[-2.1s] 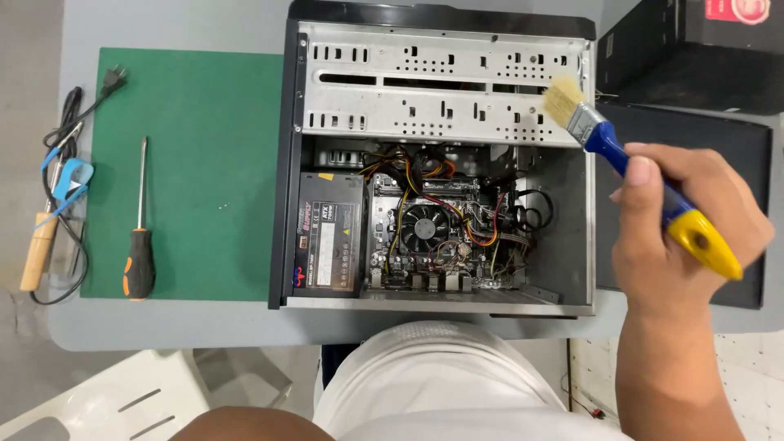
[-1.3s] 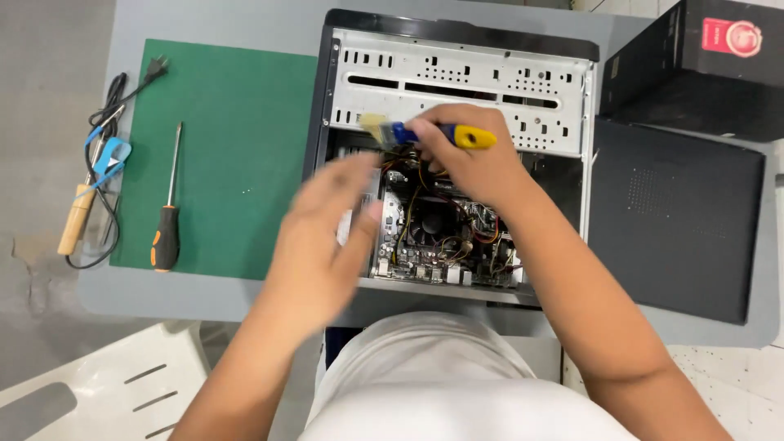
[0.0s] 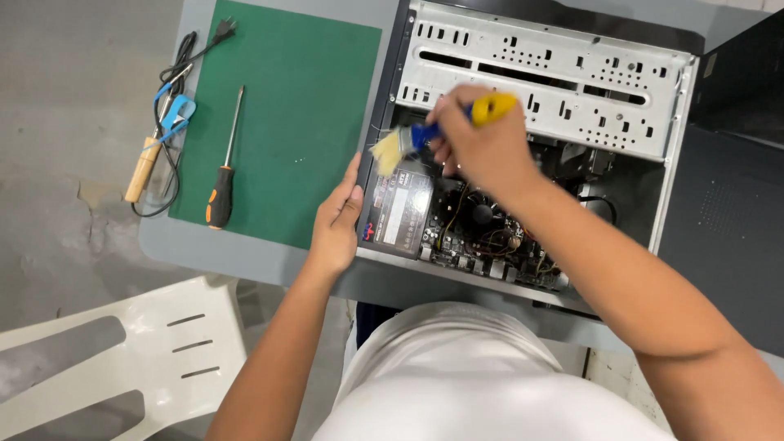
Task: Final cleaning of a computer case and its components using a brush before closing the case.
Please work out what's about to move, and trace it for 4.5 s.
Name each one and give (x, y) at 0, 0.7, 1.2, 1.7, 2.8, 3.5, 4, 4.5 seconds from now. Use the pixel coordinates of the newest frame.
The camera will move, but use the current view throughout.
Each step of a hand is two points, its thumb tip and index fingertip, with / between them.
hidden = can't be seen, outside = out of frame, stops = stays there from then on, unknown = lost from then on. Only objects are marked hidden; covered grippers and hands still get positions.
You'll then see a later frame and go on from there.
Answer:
blue and yellow paintbrush: (441, 129) (399, 206) (523, 138) (622, 84) (708, 134) (625, 271) (540, 220) (530, 223)
left hand: (355, 190)/(358, 158) (343, 184)/(357, 170) (360, 190)/(356, 170) (362, 188)/(366, 167) (364, 190)/(369, 170) stops
right hand: (442, 107)/(431, 122) (388, 201)/(377, 219) outside (605, 66)/(634, 69) (708, 114)/(709, 143) (594, 259)/(626, 291) (517, 210)/(524, 235) (515, 202)/(511, 223)

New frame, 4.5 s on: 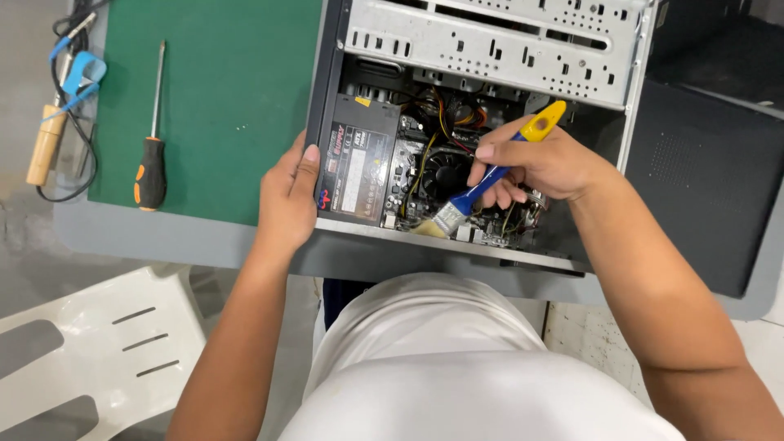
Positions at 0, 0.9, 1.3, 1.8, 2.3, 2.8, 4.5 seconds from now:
blue and yellow paintbrush: (492, 175) (614, 338) (576, 270) (490, 195) (406, 121) (390, 156) (647, 38)
left hand: (314, 150)/(317, 130) (311, 149)/(324, 130) (310, 149)/(323, 127) (305, 148)/(309, 129) stops
right hand: (477, 153)/(473, 177) (584, 353)/(595, 339) (552, 288)/(546, 273) (468, 190)/(475, 192) (410, 116)/(395, 119) (388, 139)/(373, 153) (632, 17)/(645, 37)

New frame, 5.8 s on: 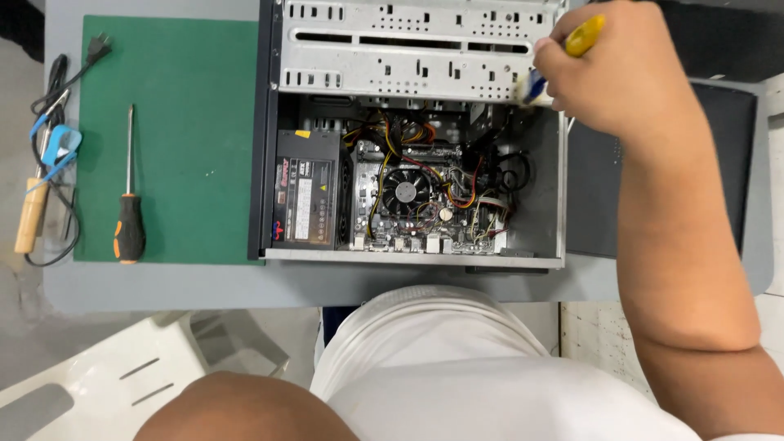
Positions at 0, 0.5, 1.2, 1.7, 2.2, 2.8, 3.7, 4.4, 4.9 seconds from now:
blue and yellow paintbrush: (557, 61) (466, 12) outside (572, 7) (659, 71) (547, 96) (641, 197) (464, 197) (380, 203)
open desktop computer case: (414, 120) (414, 120) (414, 120) (414, 120) (414, 120) (409, 123) (410, 88) (416, 104) (423, 105)
right hand: (548, 40)/(556, 64) outside/(466, 8) outside outside/(571, 24) (632, 38)/(610, 63) (539, 128)/(551, 123) (609, 143)/(615, 163) (460, 175)/(458, 194) (376, 161)/(381, 197)

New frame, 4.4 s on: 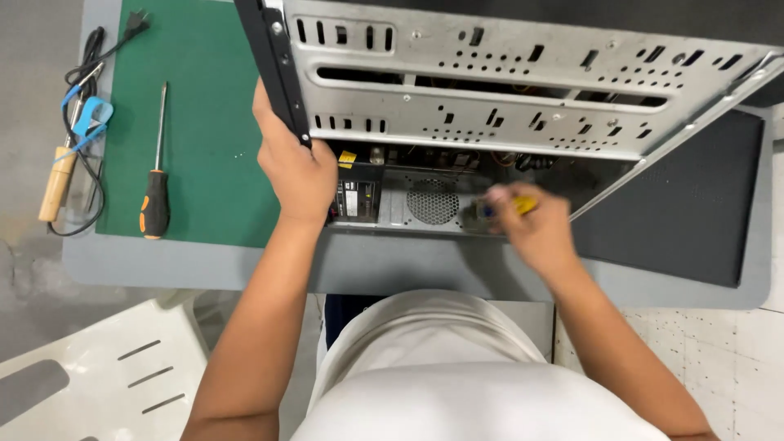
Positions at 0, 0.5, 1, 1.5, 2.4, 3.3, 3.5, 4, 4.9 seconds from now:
blue and yellow paintbrush: (500, 211) (423, 212) (470, 176) (518, 191) (516, 205) (540, 195) (519, 208) (384, 211) (729, 173)
left hand: (305, 148)/(267, 73) (303, 143)/(262, 69) (302, 144)/(265, 72) (300, 146)/(265, 72) (298, 146)/(263, 73) (299, 149)/(263, 78) (298, 149)/(264, 76) (312, 129)/(266, 74) (306, 141)/(266, 72)
right hand: (498, 191)/(493, 206) (424, 174)/(424, 205) (475, 165)/(465, 165) (506, 179)/(519, 199) (507, 203)/(497, 192) (519, 164)/(539, 210) (504, 183)/(506, 211) (410, 247)/(404, 210) outside/(747, 147)

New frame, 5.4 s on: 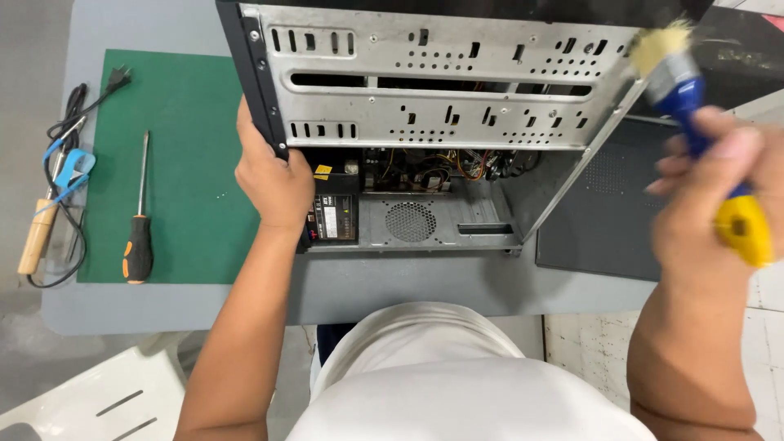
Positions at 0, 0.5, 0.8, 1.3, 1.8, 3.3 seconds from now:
blue and yellow paintbrush: (701, 141) (511, 182) (579, 192) (589, 227) (590, 227) (771, 284)
open desktop computer case: (435, 129) (436, 129) (432, 128) (437, 119) (421, 148) (410, 157)
black-handled screwdriver: hidden hidden hidden hidden (570, 162) (569, 192)
left hand: (286, 160)/(248, 94) (282, 149)/(248, 90) (280, 148)/(245, 88) (275, 136)/(245, 77) (288, 116)/(291, 105) (602, 218)/(600, 193)
right hand: (722, 142)/(683, 125) (510, 191)/(500, 181) (605, 203)/(580, 182) (554, 191)/(568, 190) (547, 190)/(558, 194) (735, 242)/(756, 237)

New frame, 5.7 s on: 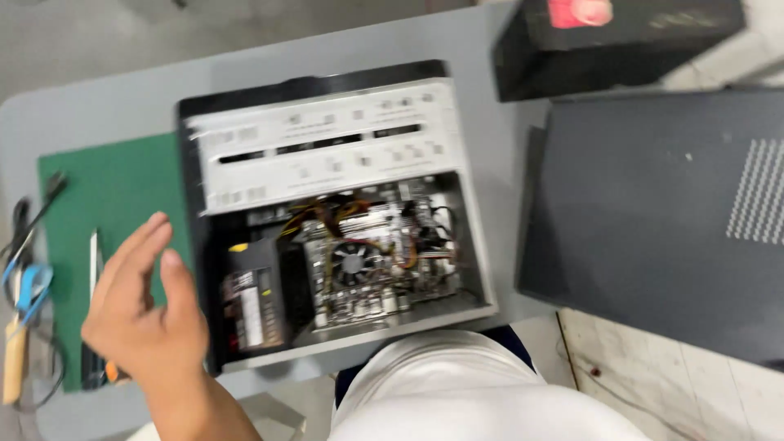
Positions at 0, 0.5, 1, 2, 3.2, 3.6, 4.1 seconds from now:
left hand: (164, 250)/(172, 230) (707, 169)/(693, 187) (639, 202)/(633, 232) (683, 217)/(667, 241) (703, 255)/(663, 287) (673, 256)/(639, 281) (682, 268)/(664, 279)

